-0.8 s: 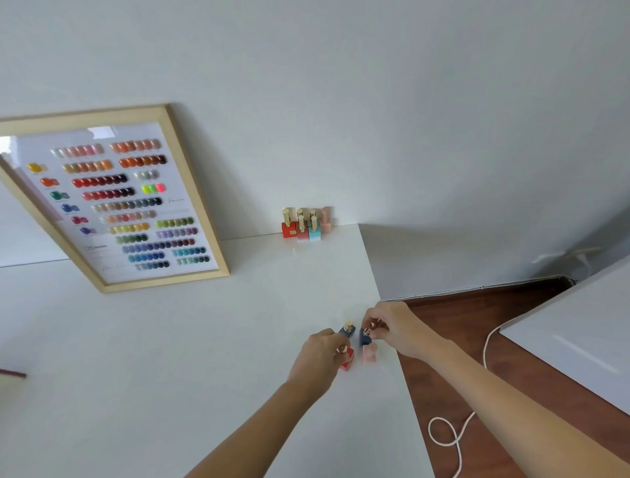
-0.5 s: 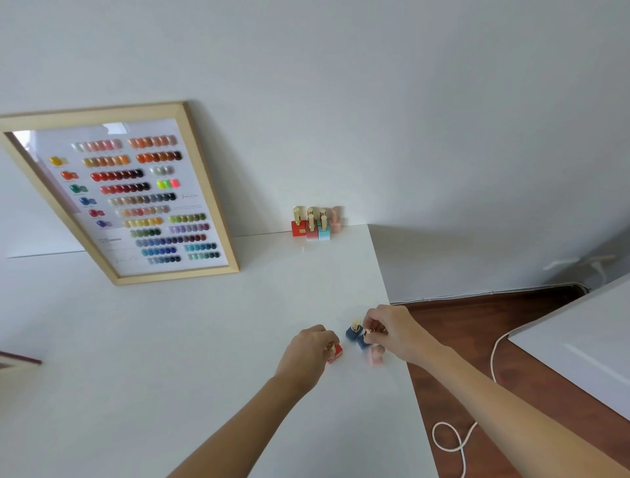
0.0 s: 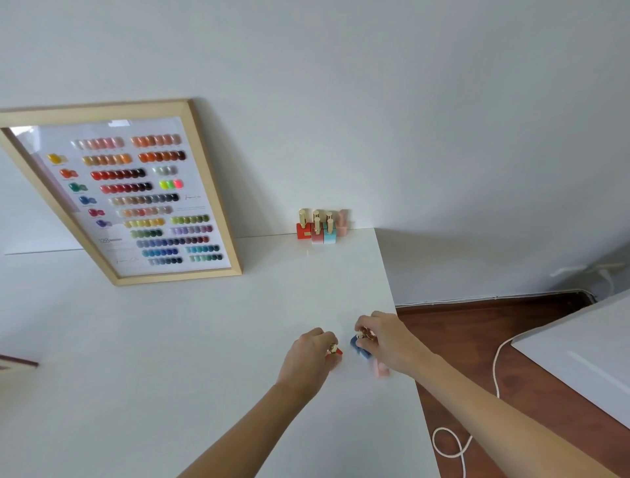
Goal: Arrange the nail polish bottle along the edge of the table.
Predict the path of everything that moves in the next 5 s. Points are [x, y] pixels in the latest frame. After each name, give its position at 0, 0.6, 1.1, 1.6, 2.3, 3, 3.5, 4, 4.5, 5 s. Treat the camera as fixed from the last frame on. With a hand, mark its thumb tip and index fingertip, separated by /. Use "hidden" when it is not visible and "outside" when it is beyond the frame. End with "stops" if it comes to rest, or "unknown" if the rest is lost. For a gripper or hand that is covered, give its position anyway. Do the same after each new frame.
red nail polish bottle: [337, 352] [307, 270] [303, 235] stops
pair of blue nail polish bottles: [361, 346] [362, 277] [356, 234] [351, 228] stops
pink nail polish bottle: [381, 369] [381, 369] [381, 369] [381, 369] [381, 369] [388, 369] [354, 290] [344, 234] stops
left hand: [334, 348]/[335, 344] [302, 261]/[304, 254] [296, 230]/[300, 223] [298, 227]/[303, 219] [300, 226]/[302, 212] [390, 366]/[398, 361] [354, 286]/[358, 283] [338, 228]/[344, 224] [335, 226]/[347, 221] [332, 224]/[342, 223]
right hand: [360, 336]/[358, 331] [368, 265]/[365, 265] [365, 223]/[367, 226] [359, 221]/[362, 221] [356, 229]/[363, 213] [377, 310]/[385, 289] [374, 312]/[375, 290] stops

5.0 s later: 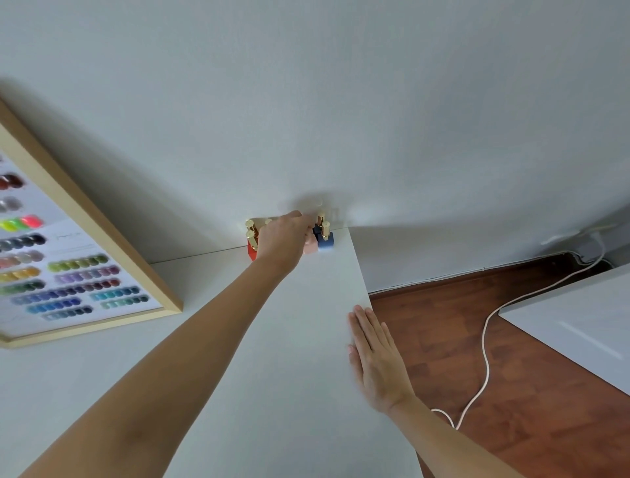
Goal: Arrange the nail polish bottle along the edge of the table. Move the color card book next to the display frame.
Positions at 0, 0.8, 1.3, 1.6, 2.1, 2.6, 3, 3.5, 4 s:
left hand: [293, 235]/[306, 231] [243, 323]/[246, 293] outside outside outside outside outside outside outside
right hand: [354, 345]/[354, 314] [338, 344]/[342, 319] [21, 422]/[28, 373] outside outside outside outside outside outside

